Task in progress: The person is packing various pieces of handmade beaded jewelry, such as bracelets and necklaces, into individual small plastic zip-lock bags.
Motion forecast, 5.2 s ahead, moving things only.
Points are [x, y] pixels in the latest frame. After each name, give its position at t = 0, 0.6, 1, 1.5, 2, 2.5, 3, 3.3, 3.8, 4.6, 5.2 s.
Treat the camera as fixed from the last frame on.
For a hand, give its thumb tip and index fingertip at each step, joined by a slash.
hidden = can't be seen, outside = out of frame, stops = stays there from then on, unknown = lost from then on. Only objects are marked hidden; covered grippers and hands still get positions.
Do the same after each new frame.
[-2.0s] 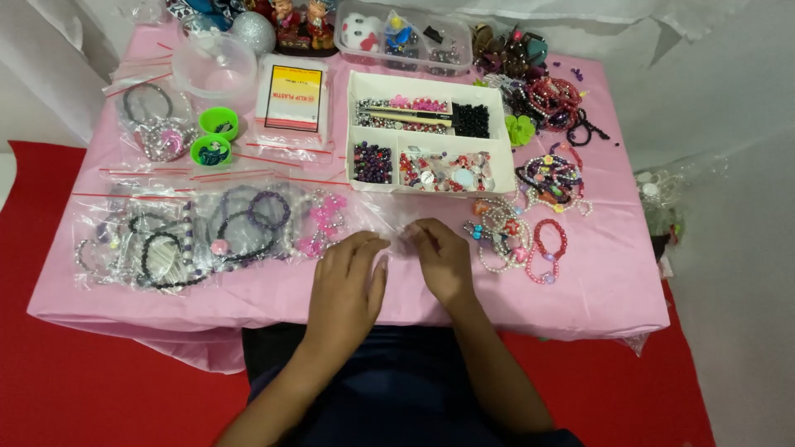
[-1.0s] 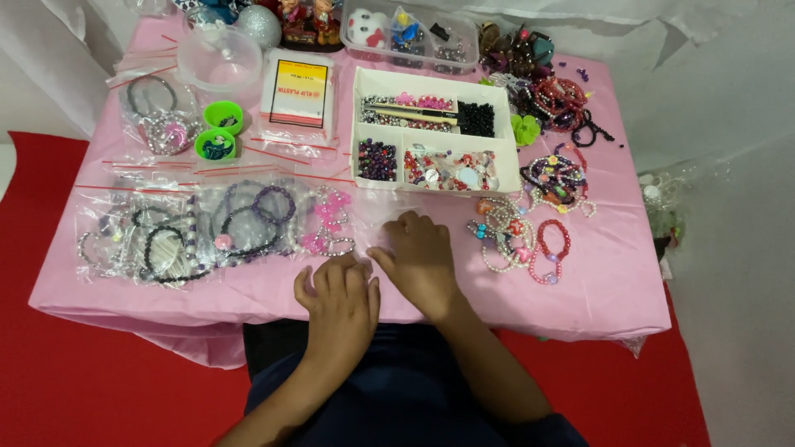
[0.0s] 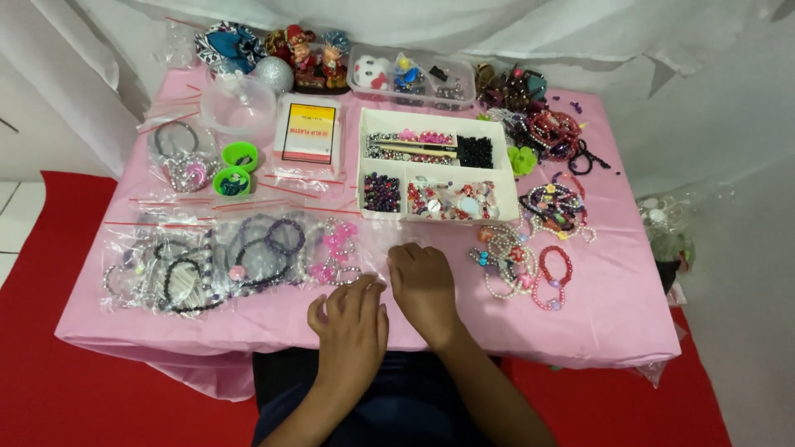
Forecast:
clear zip-lock bag with red strip: [381, 257] [396, 263] [426, 287] [424, 280] [413, 325] [410, 362] [420, 316] [431, 311] [425, 316] [427, 295] [410, 288]
left hand: [378, 308]/[381, 287] [379, 309]/[389, 278] [380, 310]/[384, 275] [364, 285]/[392, 283] [404, 303]/[413, 299] [418, 338]/[412, 342] [422, 324]/[420, 318] [433, 337]/[426, 329] [411, 325]/[400, 335] [406, 301]/[379, 264] [385, 297]/[351, 280]
right hand: [394, 257]/[396, 267] [410, 293]/[410, 298] [481, 283]/[478, 287] [478, 284]/[481, 284] [436, 351]/[428, 331] [439, 347]/[442, 352] [446, 317]/[465, 324] [428, 335]/[446, 347] [450, 306]/[466, 321] [425, 325]/[425, 282] [444, 312]/[439, 279]

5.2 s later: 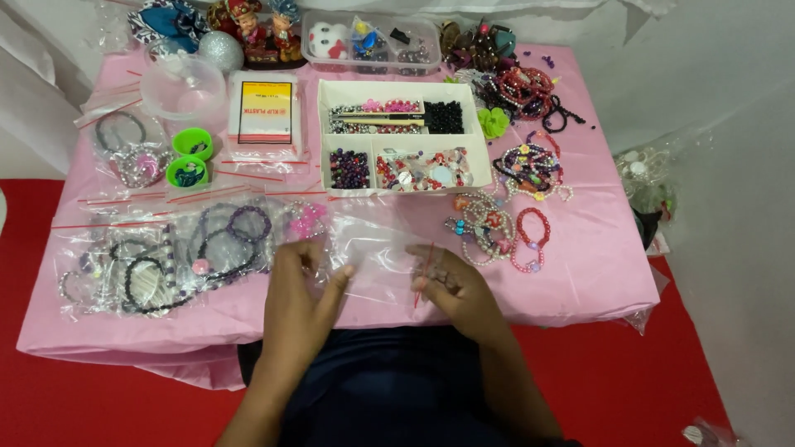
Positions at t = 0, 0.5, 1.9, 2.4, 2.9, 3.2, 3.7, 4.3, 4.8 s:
clear zip-lock bag with red strip: [379, 261] [385, 294] [387, 276] [393, 273] [401, 270] [396, 263] [399, 265] [403, 258] [391, 257]
silver bracelet with turquoise beads and round charm: [470, 225] [470, 225] [465, 216] [444, 246] [467, 226] [442, 239] [425, 254] [422, 243] [407, 246]
left hand: [353, 272]/[317, 259] [407, 329]/[396, 262] [417, 308]/[387, 237] [423, 286]/[410, 250] [434, 296]/[395, 242] [436, 282]/[389, 246] [438, 287]/[387, 253] [442, 290]/[387, 239] [421, 280]/[369, 227]
right hand: [416, 281]/[409, 249] [406, 301]/[395, 287] [471, 202]/[478, 207] [449, 238]/[448, 235] [479, 226]/[479, 211] [462, 235]/[456, 218] [439, 248]/[434, 230] [445, 238]/[436, 225] [425, 237]/[414, 227]

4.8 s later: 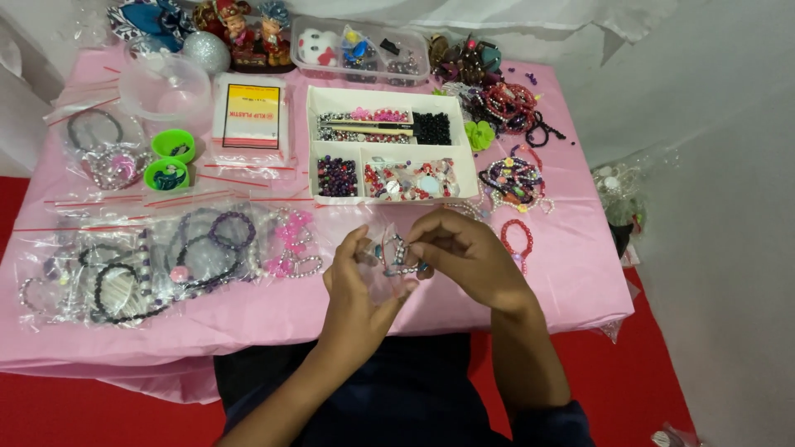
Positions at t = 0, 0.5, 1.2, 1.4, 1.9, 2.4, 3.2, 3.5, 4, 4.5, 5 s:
clear zip-lock bag with red strip: [383, 267] [381, 274] [387, 295] [386, 317] [392, 303] [378, 293] [379, 305] [390, 331] [394, 339] [391, 337] [387, 338]
silver bracelet with turquoise beads and round charm: [400, 256] [403, 253] [423, 273] [415, 274] [432, 252] [439, 247] [462, 252] [457, 254] [423, 278] [414, 296] [414, 292]
left hand: [412, 289]/[361, 236] [399, 279]/[387, 240] [394, 285]/[392, 257] [388, 278]/[380, 252] [399, 316]/[379, 282] [381, 287]/[373, 274] [393, 296]/[369, 286] [407, 313]/[385, 298] [413, 321]/[393, 301] [415, 320]/[395, 299] [402, 302]/[399, 285]
right hand: [418, 248]/[408, 237] [426, 240]/[425, 228] [440, 252]/[426, 254] [429, 253]/[417, 255] [451, 238]/[446, 231] [455, 247]/[448, 239] [458, 247]/[456, 235] [466, 239]/[456, 225] [430, 268]/[413, 265] [421, 276]/[409, 276] [416, 277]/[411, 270]

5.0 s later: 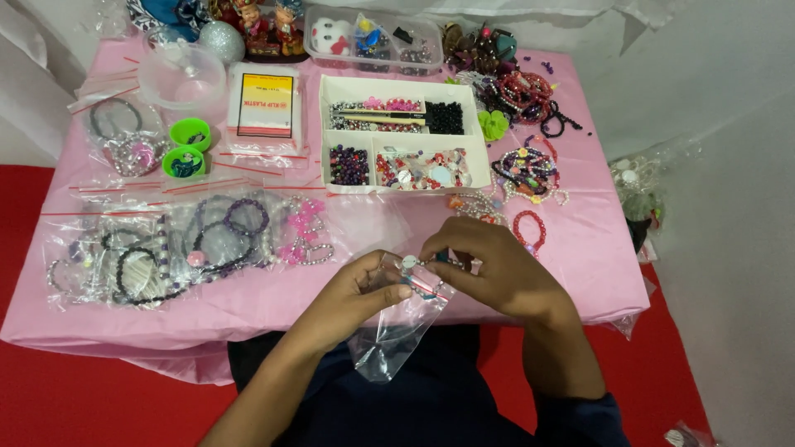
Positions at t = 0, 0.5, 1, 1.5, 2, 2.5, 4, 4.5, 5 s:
clear zip-lock bag with red strip: [397, 325] [398, 320] [394, 327] [388, 333] [388, 328] [384, 343] [373, 236] [369, 223] [370, 232]
silver bracelet with turquoise beads and round charm: [425, 279] [426, 274] [420, 287] [413, 288] [414, 290] [410, 298] [390, 202] [394, 195] [392, 191]
left hand: [413, 290]/[410, 274] [410, 290]/[403, 286] [411, 286]/[407, 284] [405, 296]/[401, 288] [404, 288]/[398, 277] [402, 295]/[393, 295] [393, 198]/[383, 206] [385, 193]/[379, 188] [381, 195]/[379, 204]
right hand: [427, 265]/[422, 258] [433, 254]/[424, 249] [419, 271]/[414, 266] [412, 276]/[408, 271] [412, 276]/[411, 273] [405, 282]/[397, 275] [400, 191]/[394, 184] [398, 187]/[392, 169] [407, 172]/[394, 170]

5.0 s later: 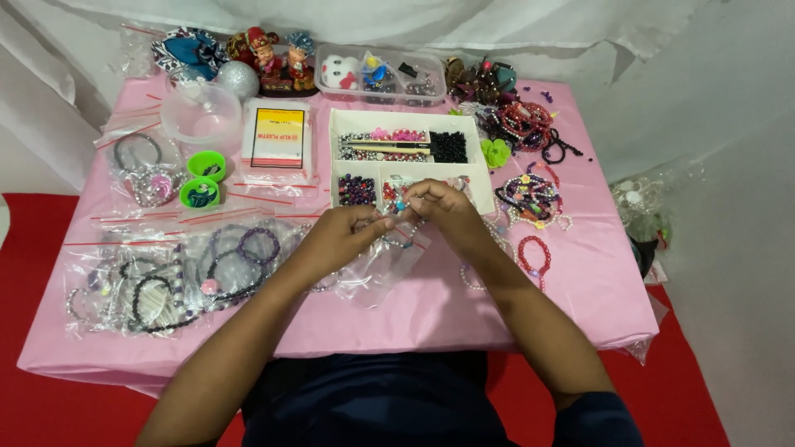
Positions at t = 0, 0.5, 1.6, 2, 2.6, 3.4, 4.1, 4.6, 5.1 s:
clear zip-lock bag with red strip: [379, 261] [376, 262] [377, 249] [384, 254] [378, 244] stops
silver bracelet with turquoise beads and round charm: [400, 221] [400, 222] [401, 215] [400, 226] [392, 221] [387, 233] [386, 232] [383, 225] [383, 232]
left hand: [390, 225]/[388, 233] [389, 226]/[385, 236] [394, 221]/[398, 212] [400, 236]/[408, 233] [385, 215]/[397, 204] [388, 218]/[392, 205] [390, 215]/[394, 204] [384, 206]/[383, 197] [392, 221]/[386, 196]
right hand: [414, 203]/[402, 201] [409, 202]/[399, 198] [419, 193]/[419, 178] [414, 202]/[413, 195] [409, 204]/[406, 206] [405, 207]/[396, 206] [403, 207]/[395, 210] [402, 207]/[394, 199] [400, 213]/[391, 209]

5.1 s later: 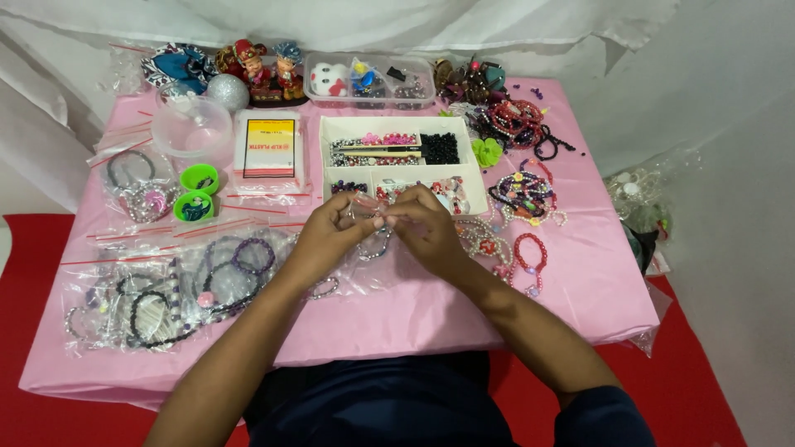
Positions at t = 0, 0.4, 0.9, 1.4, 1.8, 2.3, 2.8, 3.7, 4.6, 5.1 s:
clear zip-lock bag with red strip: [368, 246] [371, 246] [372, 251] [370, 246] [372, 244] [376, 243] [374, 248] [374, 242] [369, 231] [396, 195]
silver bracelet with turquoise beads and round charm: [375, 237] [381, 236] [376, 239] [378, 244] [378, 242] [378, 253] [372, 256] [374, 242] [366, 248] [384, 215]
left hand: [383, 225]/[377, 201] [386, 233]/[383, 211] [377, 229]/[380, 224] [381, 218]/[381, 214] [372, 215]/[375, 206] [362, 201]/[362, 197] [372, 215]/[371, 213] [366, 206]/[366, 204] [334, 188]/[336, 184] [387, 234]/[377, 215]
right hand: [391, 217]/[383, 213] [399, 211]/[388, 211] [393, 216]/[385, 209] [396, 211]/[390, 213] [406, 207]/[399, 212] [399, 215]/[396, 198] [387, 222]/[384, 209] [394, 223]/[391, 224] [372, 251]/[384, 254] [404, 214]/[403, 227]

